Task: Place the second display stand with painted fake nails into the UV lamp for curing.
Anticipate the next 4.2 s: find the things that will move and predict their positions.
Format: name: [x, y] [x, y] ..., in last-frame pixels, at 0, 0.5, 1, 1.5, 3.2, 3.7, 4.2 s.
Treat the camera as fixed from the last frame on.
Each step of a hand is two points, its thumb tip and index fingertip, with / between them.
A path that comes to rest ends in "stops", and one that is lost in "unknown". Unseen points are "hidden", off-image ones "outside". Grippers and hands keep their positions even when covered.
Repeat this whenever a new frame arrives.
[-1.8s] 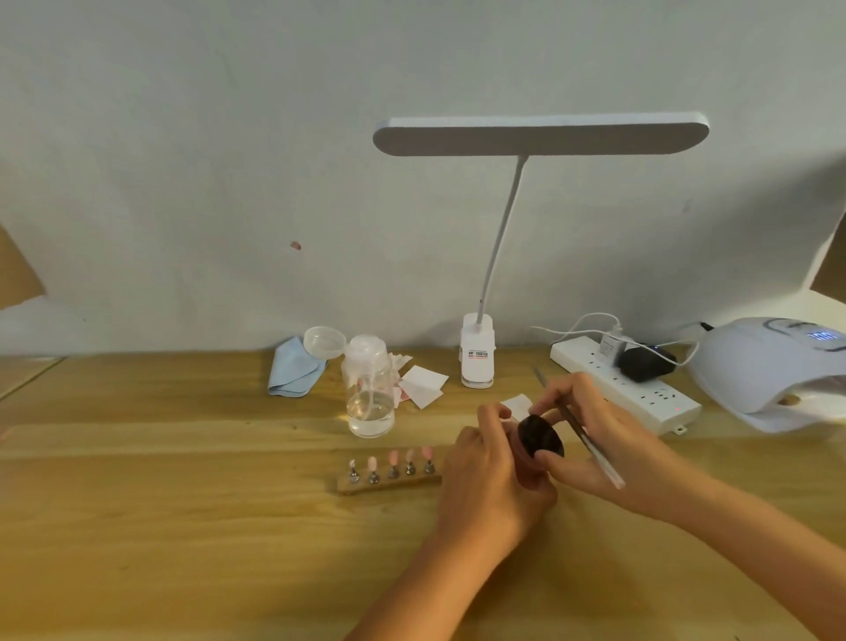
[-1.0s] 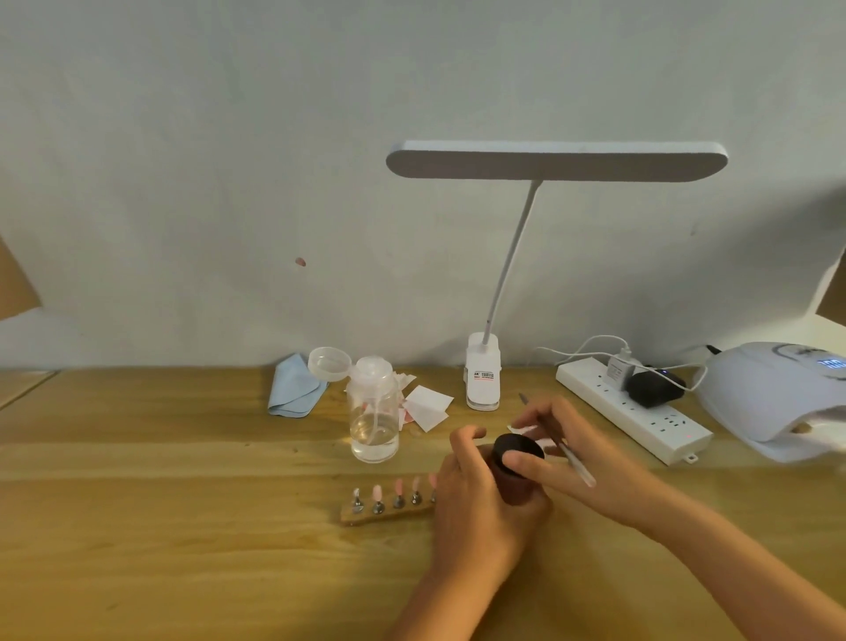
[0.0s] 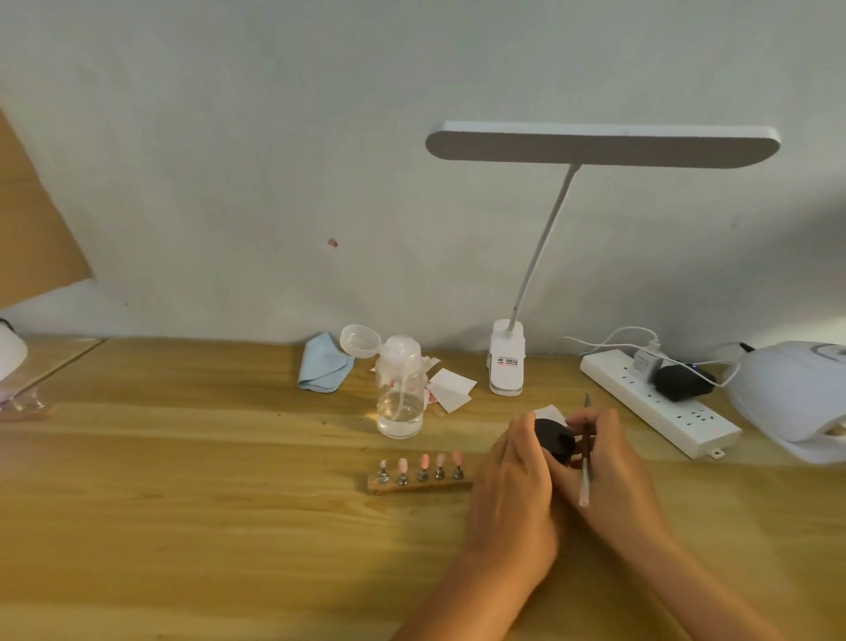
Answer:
pink gel jar: [555, 460] [527, 441] [519, 433] stops
black jar lid: [554, 439] [530, 418] [520, 411] stops
nail art brush: [586, 451] [551, 429] [559, 450] [386, 387] [428, 369] stops
wooden stand with pink nails: [422, 480] [422, 480] [447, 486] [431, 489] outside hidden hidden
left hand: [546, 478]/[529, 402] [388, 493]/[379, 441] [416, 497]/[412, 463] [380, 427]/[402, 445] [444, 408]/[468, 421] unknown
right hand: [532, 458]/[568, 423] [507, 437]/[542, 406] [531, 427]/[547, 409] [457, 457]/[419, 369] outside unknown

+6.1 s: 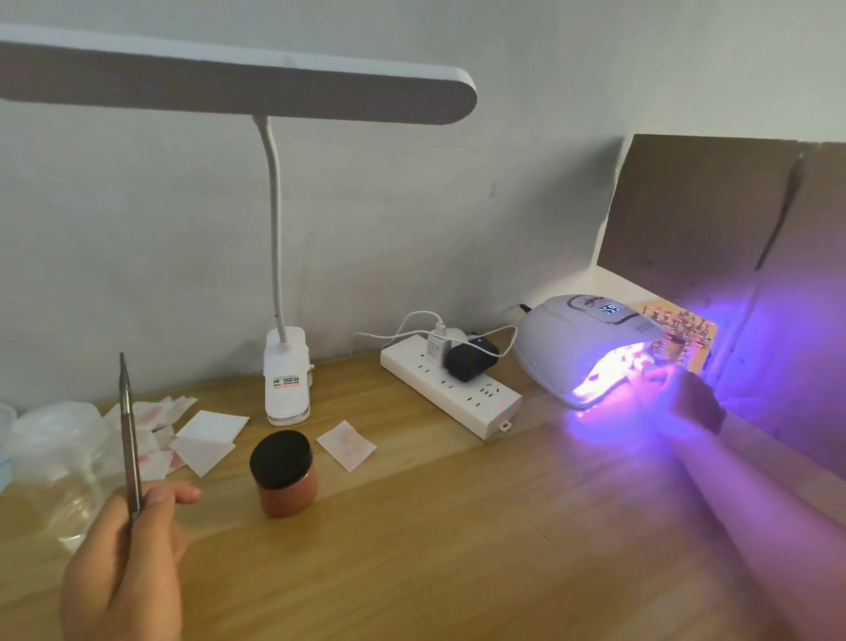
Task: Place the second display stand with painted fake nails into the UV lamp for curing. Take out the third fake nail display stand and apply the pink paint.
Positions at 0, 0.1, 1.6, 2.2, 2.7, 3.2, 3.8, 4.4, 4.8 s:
nail art brush: hidden hidden [269, 478] hidden hidden hidden [260, 534] [250, 557] [287, 560]
wooden stand with clear nails: hidden hidden hidden outside hidden hidden [140, 639] outside outside

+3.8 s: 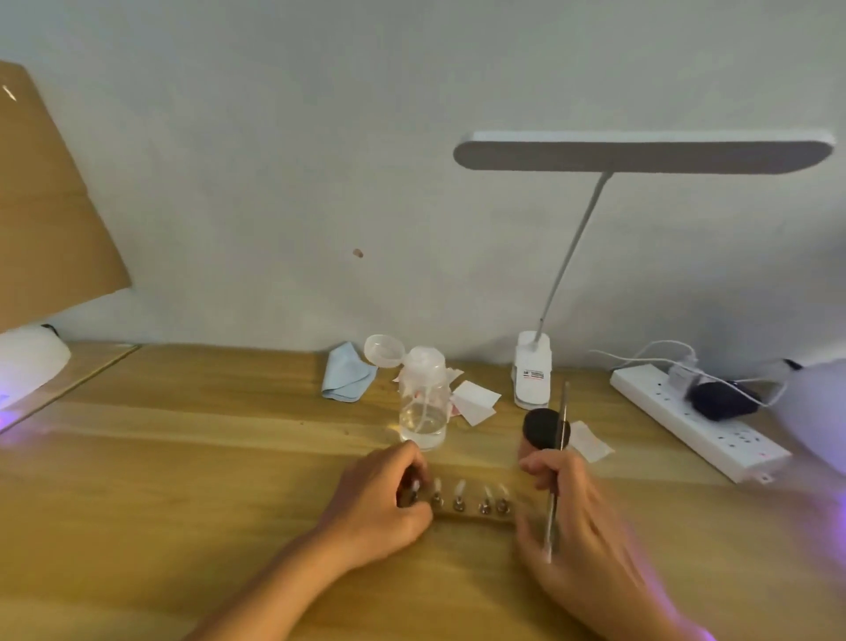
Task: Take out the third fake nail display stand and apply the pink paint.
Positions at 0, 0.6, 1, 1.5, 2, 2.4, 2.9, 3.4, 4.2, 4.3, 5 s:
pink gel jar: [539, 447] [539, 447] [539, 447] [539, 447] [539, 447] [539, 447] [541, 452] [552, 454] [509, 494] [506, 491] [514, 488]
black jar lid: [545, 427] [545, 427] [545, 427] [545, 427] [545, 427] [545, 427] [546, 428] [554, 434] [525, 494] [526, 493] [579, 475]
nail art brush: [555, 469] [539, 484] [583, 492] [612, 459] [651, 451] [614, 440] [603, 443] [606, 434] [604, 479] [610, 467] [637, 427]
wooden stand with clear nails: [460, 509] [464, 510] [502, 561] [500, 588] [492, 504] [486, 502] [493, 505] [493, 479] hidden hidden hidden
left hand: [421, 508]/[425, 488] [422, 515]/[436, 495] [477, 603]/[484, 510] [485, 542]/[516, 474] [491, 537]/[462, 508] [464, 525]/[468, 491] [454, 494]/[451, 488] [461, 473]/[452, 455] [530, 525]/[517, 450] [524, 522]/[511, 446] [532, 526]/[509, 442]
right hand: [507, 529]/[526, 473] [500, 521]/[519, 494] [564, 497]/[561, 490] [576, 458]/[586, 451] [623, 444]/[618, 440] [541, 473]/[576, 428] [545, 458]/[580, 431] [532, 453]/[584, 431] [514, 531]/[565, 457] [507, 524]/[565, 459] [571, 485]/[582, 452]

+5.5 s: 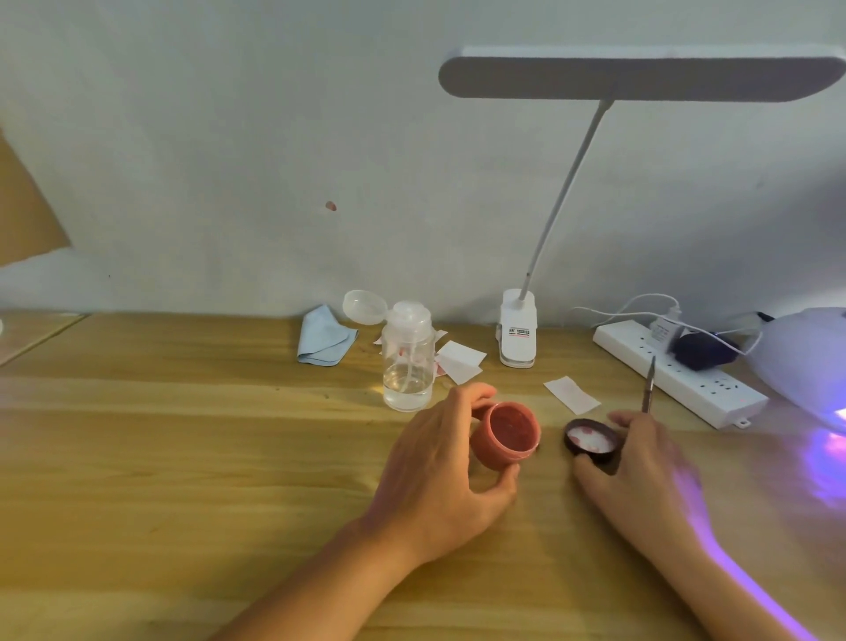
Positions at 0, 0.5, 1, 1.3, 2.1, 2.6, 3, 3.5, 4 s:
pink gel jar: [505, 435] [512, 426] [550, 452] [561, 449] [571, 422] [573, 427] [568, 418] stops
black jar lid: [591, 439] [607, 424] stops
nail art brush: [648, 394] [571, 377] [595, 389] [607, 392] [629, 404] [631, 404] [688, 381] [658, 401] [656, 413]
single fake nail on metal holder: hidden hidden [459, 421] [459, 421] [459, 421] [459, 421] [459, 421] [459, 419] [489, 450]
left hand: [528, 473]/[499, 391] [520, 461]/[498, 382] [469, 445]/[474, 394] [452, 432]/[434, 396] [457, 433]/[446, 420] [450, 431]/[448, 426] [454, 431]/[449, 429] [448, 425]/[444, 423] [491, 462]/[500, 453]
right hand: [577, 458]/[611, 417] [517, 483]/[537, 415] [518, 485]/[566, 446] [531, 474]/[579, 445] [556, 450]/[597, 390] [557, 450]/[600, 387] [629, 440]/[636, 363] [624, 377]/[597, 365] [632, 409]/[620, 409]

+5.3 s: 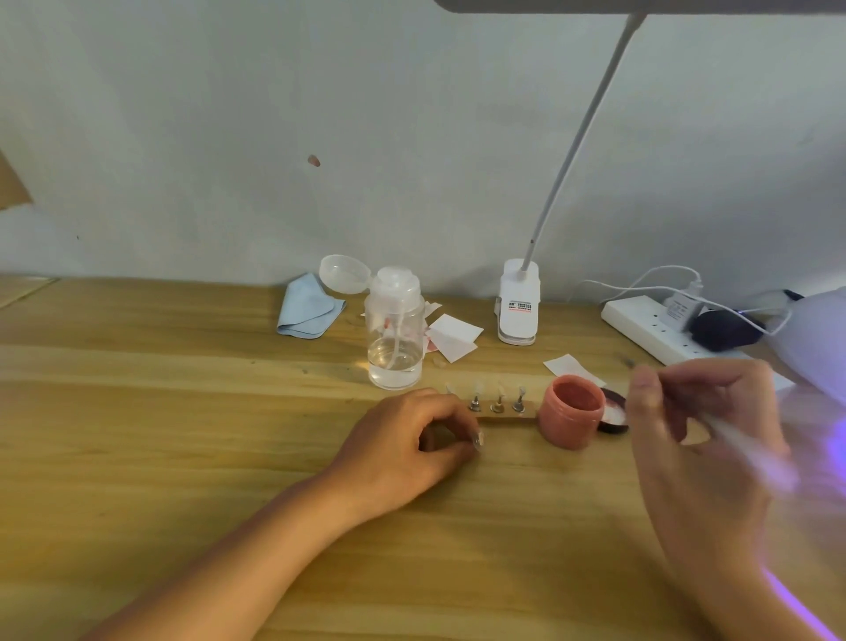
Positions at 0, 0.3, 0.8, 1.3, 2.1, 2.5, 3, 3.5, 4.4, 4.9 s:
nail art brush: [707, 423] [597, 493] [595, 493] [601, 497] [634, 496] [693, 431] [665, 427] [645, 471] [673, 438] [632, 490]
right hand: [657, 368]/[669, 382] [540, 429]/[535, 411] [507, 444]/[520, 454] [507, 447]/[528, 456] [543, 405]/[562, 409] [629, 399]/[638, 401] [601, 399]/[622, 400] [561, 419]/[561, 431] [605, 381]/[616, 402] [537, 437]/[549, 441]

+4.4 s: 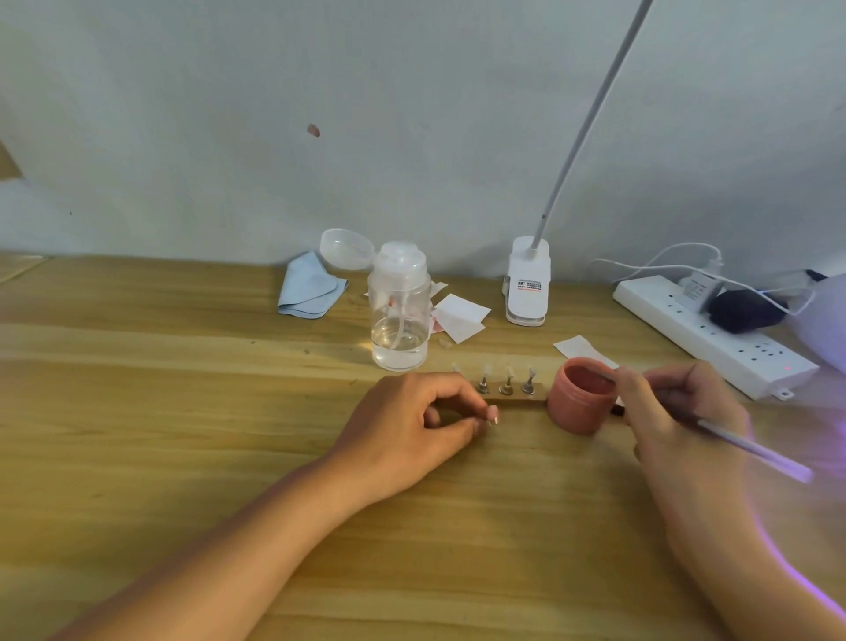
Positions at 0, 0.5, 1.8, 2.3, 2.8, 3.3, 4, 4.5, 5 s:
nail art brush: [694, 422] [650, 475] [645, 467] [632, 478] [623, 479] [633, 471] [632, 475] [644, 470] [635, 472]
single fake nail on metal holder: [490, 415] [491, 416] [484, 412] [486, 413] [481, 401] stops
left hand: [480, 426]/[491, 422] [486, 424]/[495, 425] [483, 417]/[489, 416] [482, 422]/[490, 417] [489, 411]/[487, 407] [486, 411]/[490, 405] [489, 410]/[492, 406] [483, 408]/[490, 404] [481, 408]/[493, 404]
right hand: [622, 361]/[633, 384] [549, 420]/[561, 424] [538, 425]/[556, 440] [520, 433]/[540, 442] [515, 423]/[543, 415] [538, 423]/[549, 435] [532, 428]/[544, 437] [536, 418]/[555, 429] [536, 421]/[545, 433]

